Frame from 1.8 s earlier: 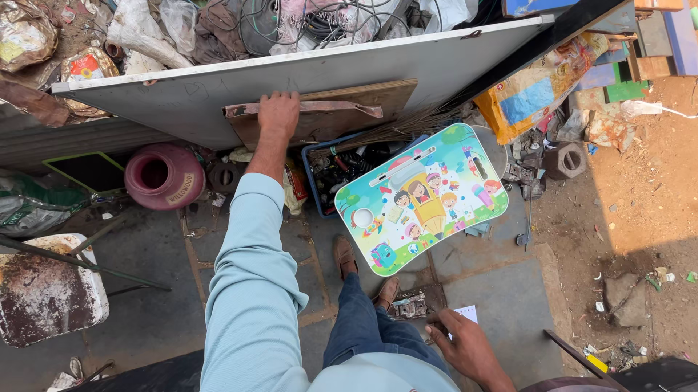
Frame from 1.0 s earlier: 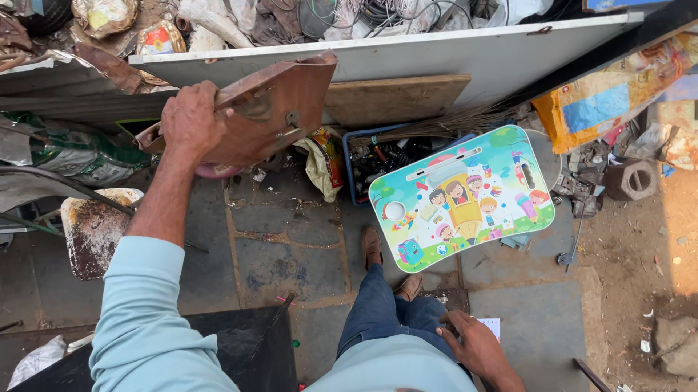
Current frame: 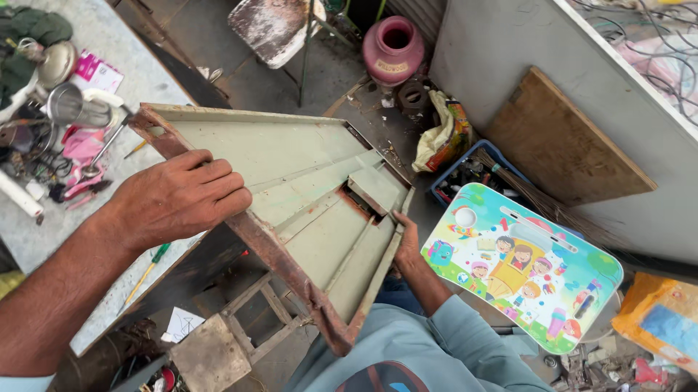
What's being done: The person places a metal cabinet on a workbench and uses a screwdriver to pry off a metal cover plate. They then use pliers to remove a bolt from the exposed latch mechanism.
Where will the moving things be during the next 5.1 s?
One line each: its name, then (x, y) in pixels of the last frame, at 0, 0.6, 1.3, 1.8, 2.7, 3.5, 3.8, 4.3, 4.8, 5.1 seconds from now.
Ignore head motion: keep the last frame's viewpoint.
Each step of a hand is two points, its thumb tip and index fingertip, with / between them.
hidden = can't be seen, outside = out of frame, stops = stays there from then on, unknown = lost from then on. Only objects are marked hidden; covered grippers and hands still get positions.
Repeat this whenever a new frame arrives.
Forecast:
grey-green metal cabinet door: (300, 207) (264, 205) (230, 218) (150, 227) (146, 183) (164, 207) (166, 210) (171, 205) (177, 202) (186, 204)
long yellow screwdriver with green handle: hidden hidden hidden hidden hidden (251, 277) (275, 289) (236, 260) (112, 177) (30, 142)
left hand: (225, 203)/(233, 196) (7, 275)/(2, 270) outside (28, 266)/(7, 227) (43, 255)/(35, 213) (121, 284)/(98, 245) (130, 287)/(118, 256) (139, 292)/(121, 254) (139, 273)/(113, 234) (136, 273)/(110, 237)
right hand: (395, 210)/(385, 210) (283, 222)/(289, 209) (119, 255)/(128, 253) (41, 256)/(50, 255) (209, 212)/(209, 202) (281, 272)/(277, 257) (299, 295)/(295, 278) (257, 250)/(252, 236) (155, 164)/(151, 162) (96, 144)/(79, 128)

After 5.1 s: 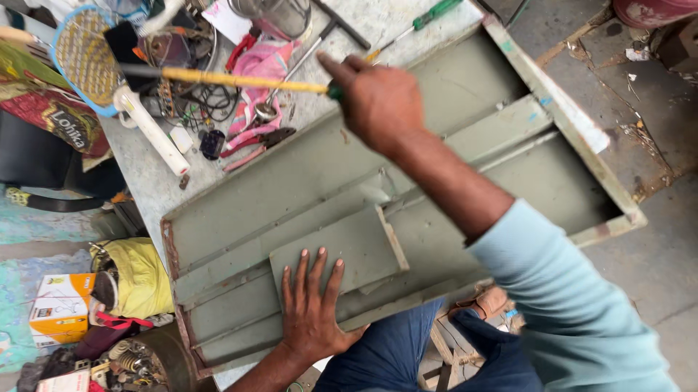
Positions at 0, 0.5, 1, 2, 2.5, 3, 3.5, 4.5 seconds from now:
grey-green metal cabinet door: (376, 196) (401, 199) (627, 49) stops
long yellow screwdriver with green handle: (240, 81) (450, 313) (408, 325) (516, 230) (488, 207) (561, 242) (525, 272) (432, 351)
rusty metal latch mechanism: (564, 331) (564, 331) (564, 331) (564, 331) (590, 359) outside outside outside
left hand: (369, 321)/(337, 260) (388, 342)/(388, 281) (415, 386)/(429, 364) (553, 281)/(533, 280) (530, 280)/(514, 280) (584, 312)/(563, 308) (568, 347)/(550, 339) (451, 389)/(462, 379)
right hand: (343, 92)/(322, 59) (440, 383)/(454, 362) outside/(427, 386) (560, 350)/(560, 350) (595, 354)/(590, 355) outside outside outside

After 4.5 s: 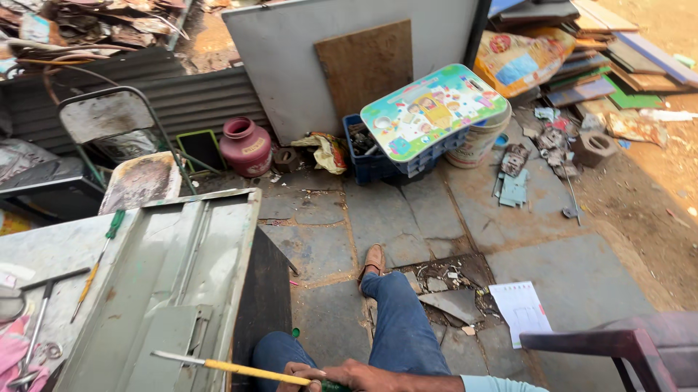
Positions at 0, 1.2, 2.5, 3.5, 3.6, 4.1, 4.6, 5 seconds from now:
grey-green metal cabinet door: (169, 305) outside outside outside outside outside outside outside
long yellow screwdriver with green handle: (249, 371) (217, 275) (211, 286) outside outside outside outside outside
left hand: (321, 382)/(322, 368) outside outside outside outside outside outside outside
right hand: outside/(319, 383) (242, 332)/(244, 318) (244, 338)/(245, 337) outside outside outside outside outside

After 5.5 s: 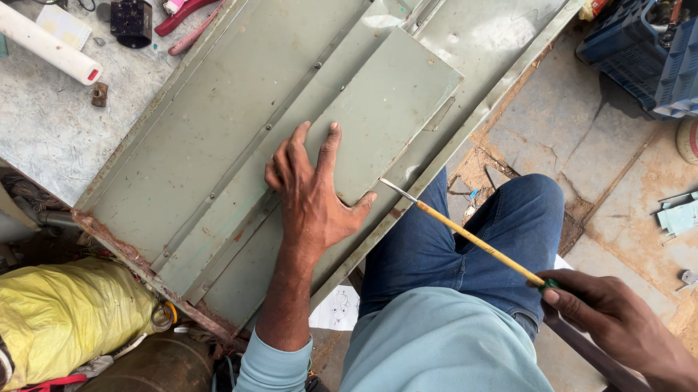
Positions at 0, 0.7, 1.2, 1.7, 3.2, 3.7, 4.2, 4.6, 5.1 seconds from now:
long yellow screwdriver with green handle: (478, 242) (480, 232) (473, 226) (466, 222) (456, 230) (455, 226) (475, 283) (463, 260) (465, 262)
left hand: (368, 197)/(333, 124) (368, 191)/(327, 122) (366, 191)/(324, 121) (426, 230)/(408, 222) (461, 228)/(463, 229) (455, 234)/(467, 226) (452, 249)/(455, 226) (461, 244)/(456, 240) (462, 249)/(457, 238)
right hand: (544, 296)/(540, 289) (535, 288)/(550, 269) (524, 274)/(540, 251) (519, 261)/(528, 249) (503, 270)/(509, 260) (501, 274)/(496, 252) (406, 212)/(412, 197) (377, 178)/(384, 168) (379, 176)/(389, 165)

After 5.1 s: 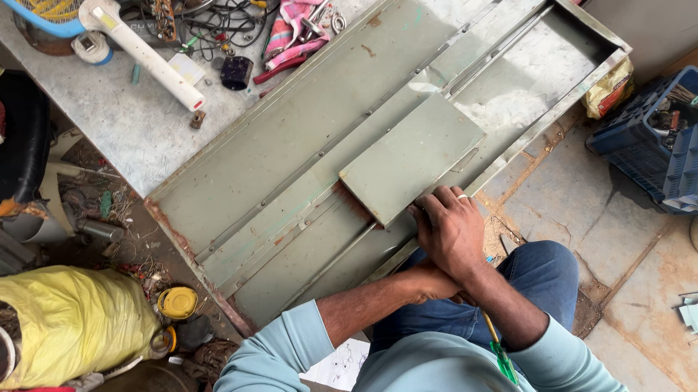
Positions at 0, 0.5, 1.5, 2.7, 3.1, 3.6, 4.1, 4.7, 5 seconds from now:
grey-green metal cabinet door: (382, 152) (382, 152) (382, 152) (382, 152) (395, 154) (390, 159) (376, 150) (371, 151) (367, 157)
long yellow screwdriver with green handle: (482, 310) (481, 303) (478, 287) (524, 239) (519, 231) (515, 225) (526, 191) (559, 166) (581, 156)
left hand: (479, 296)/(474, 287) (464, 285)/(468, 279) (483, 277)/(477, 278) (481, 284)/(467, 271) (451, 235)/(445, 211) (429, 223)/(433, 199) (444, 255)/(423, 224) (418, 248)/(411, 229) (396, 265)/(394, 249)
right hand: (411, 214)/(420, 206) (411, 210)/(424, 205) (386, 148)/(398, 141) (539, 295)/(546, 283) (543, 285)/(546, 268) (548, 273)/(549, 257) (558, 234)/(558, 220) (588, 214)/(582, 203) (597, 210)/(591, 205)

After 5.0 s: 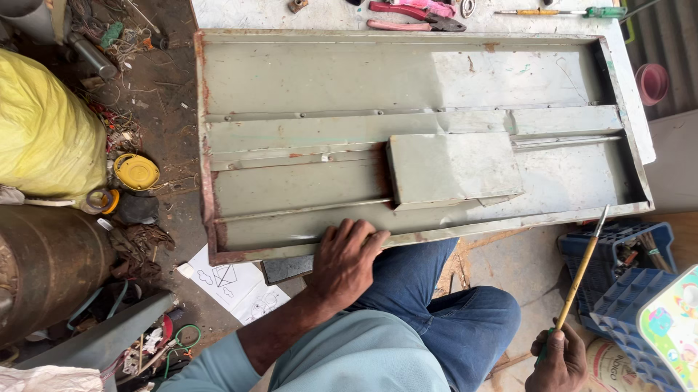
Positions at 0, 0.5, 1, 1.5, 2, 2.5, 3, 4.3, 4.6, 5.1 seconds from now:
grey-green metal cabinet door: (420, 139) (382, 150) (360, 146) (369, 143) (390, 146) (363, 148) (360, 151) (508, 279) (523, 254) (527, 291)
long yellow screwdriver with green handle: (578, 279) (563, 276) (485, 294) (489, 289) (574, 260) (587, 189) (613, 248) outside outside outside
left hand: (373, 246)/(383, 232) (286, 246)/(299, 228) (219, 201)/(239, 181) (233, 195)/(236, 169) (214, 179)/(193, 139) (115, 70)/(101, 85) (128, 34)/(114, 39) (401, 310)/(391, 286) (421, 338)/(425, 307) (453, 359)/(451, 330)
right hand: (559, 329)/(555, 323) (543, 326)/(540, 318) (495, 336)/(501, 326) (514, 333)/(526, 318) (542, 301)/(553, 298) (556, 242)/(559, 245) (557, 280)/(553, 282) outside outside outside

